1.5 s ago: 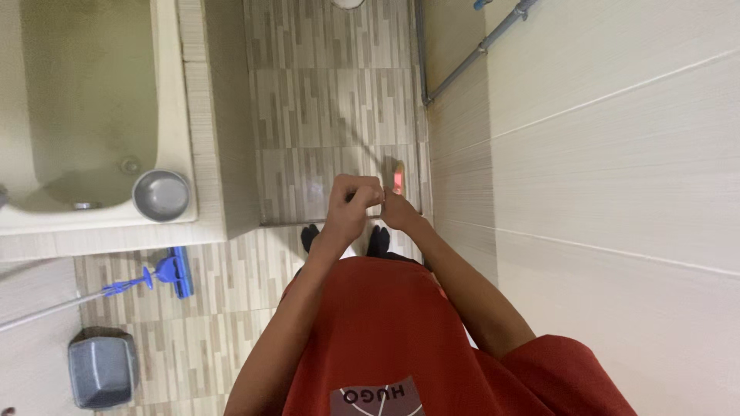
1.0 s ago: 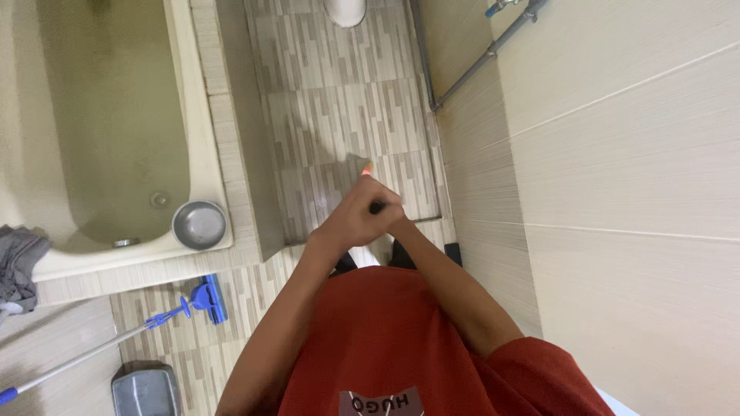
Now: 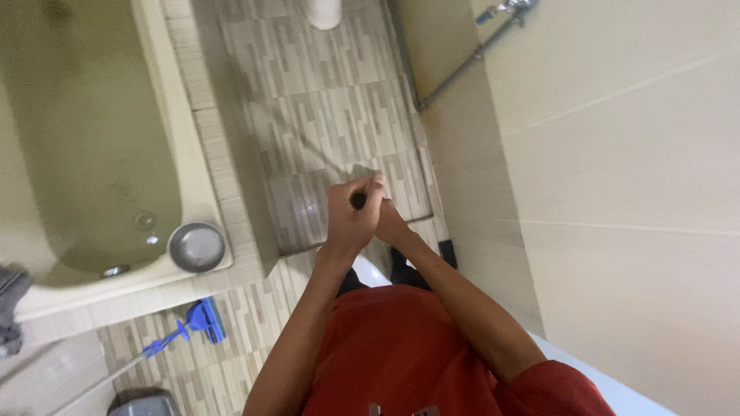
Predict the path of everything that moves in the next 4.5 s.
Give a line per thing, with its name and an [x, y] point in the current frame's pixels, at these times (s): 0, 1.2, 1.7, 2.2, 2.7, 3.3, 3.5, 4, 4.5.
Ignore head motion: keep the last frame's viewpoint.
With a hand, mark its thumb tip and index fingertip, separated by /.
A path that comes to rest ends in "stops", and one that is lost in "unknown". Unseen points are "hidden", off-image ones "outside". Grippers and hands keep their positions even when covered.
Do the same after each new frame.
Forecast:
long-handled orange scrub broom: [363, 196] [457, 150] [439, 171] [412, 175] [382, 166] [380, 143] [379, 145] [384, 120] [403, 37]
left hand: [381, 178]/[375, 208] [438, 130]/[430, 126] [437, 180]/[404, 172] [411, 176]/[393, 172] [386, 168]/[372, 166] [375, 150]/[361, 153] [372, 150]/[358, 157] [372, 126]/[356, 135] [388, 40]/[384, 34]
right hand: [356, 210]/[358, 203] [463, 131]/[470, 127] [471, 130]/[470, 143] [438, 125]/[462, 139] [389, 105]/[424, 119] [378, 50]/[403, 62] [383, 72]/[407, 75] [395, 74]/[421, 72] [425, 23]/[441, 19]

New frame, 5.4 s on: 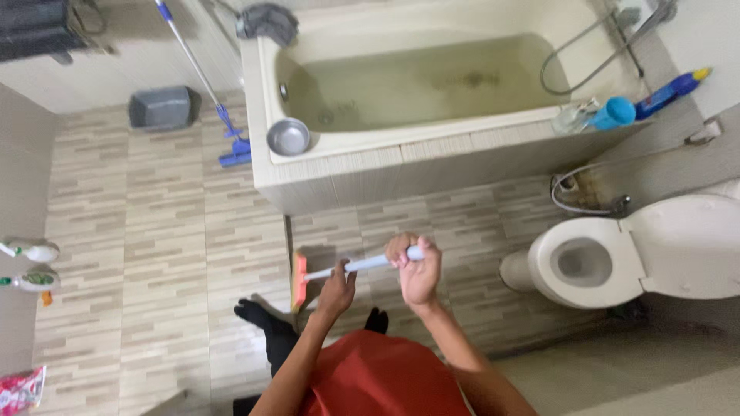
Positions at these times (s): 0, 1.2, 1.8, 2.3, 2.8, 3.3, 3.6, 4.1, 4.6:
long-handled orange scrub broom: [347, 267] [365, 264] [351, 240] [330, 229] [326, 207] [376, 202] [387, 197] [339, 205] [375, 221]
left hand: [354, 273]/[347, 262] [376, 270]/[384, 262] [357, 243]/[349, 233] [341, 236]/[330, 225] [342, 232]/[334, 218] [391, 230]/[389, 218] [399, 231]/[397, 219] [348, 225]/[344, 219] [381, 240]/[380, 227]
right hand: [426, 240]/[411, 262] [362, 245]/[373, 267] [383, 213]/[378, 237] [395, 200]/[381, 222] [386, 181]/[372, 207] [389, 190]/[384, 221] [419, 180]/[407, 212] [430, 182]/[404, 204] [446, 216]/[420, 233]

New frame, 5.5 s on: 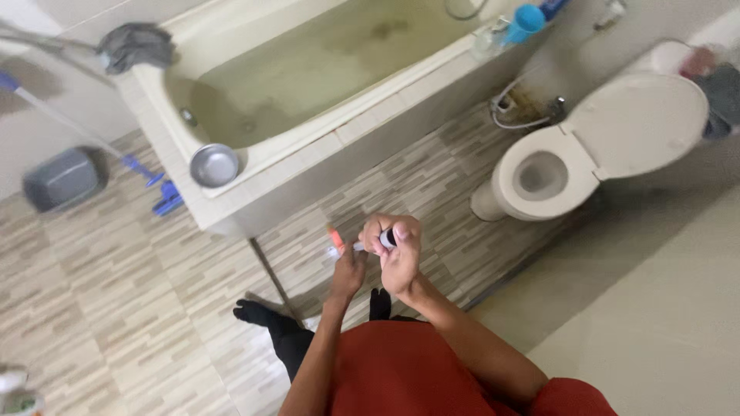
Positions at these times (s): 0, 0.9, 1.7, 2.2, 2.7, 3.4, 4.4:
long-handled orange scrub broom: [357, 246] [351, 272] [337, 263] [302, 253] [344, 246] [348, 230] [244, 243]
left hand: [363, 253]/[355, 237] [361, 267]/[344, 258] [353, 254]/[340, 248] [318, 246]/[297, 241] [361, 245]/[344, 232] [356, 247]/[350, 224] [225, 249]/[247, 240]
right hand: [405, 228]/[386, 253] [412, 244]/[399, 268] [372, 246]/[370, 270] [357, 219]/[345, 243] [391, 230]/[381, 251] [364, 230]/[363, 247] [232, 285]/[247, 286]

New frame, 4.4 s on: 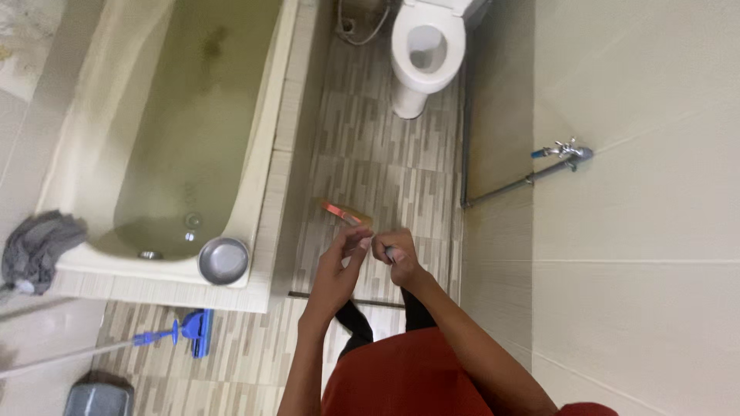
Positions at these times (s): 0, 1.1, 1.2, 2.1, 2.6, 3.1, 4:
long-handled orange scrub broom: [368, 233] [428, 284] [423, 285] [454, 300] [469, 291] [500, 280] [508, 245]
left hand: [365, 246]/[365, 232] [472, 326]/[480, 309] [470, 321]/[472, 313] [484, 313]/[482, 304] [506, 289]/[483, 295] [559, 278]/[530, 282] [571, 210]/[547, 206]
right hand: [402, 251]/[391, 261] [468, 308]/[428, 280] [455, 298]/[424, 282] [428, 300]/[448, 291] [442, 288]/[456, 285] [463, 280]/[480, 275] [472, 260]/[483, 268]

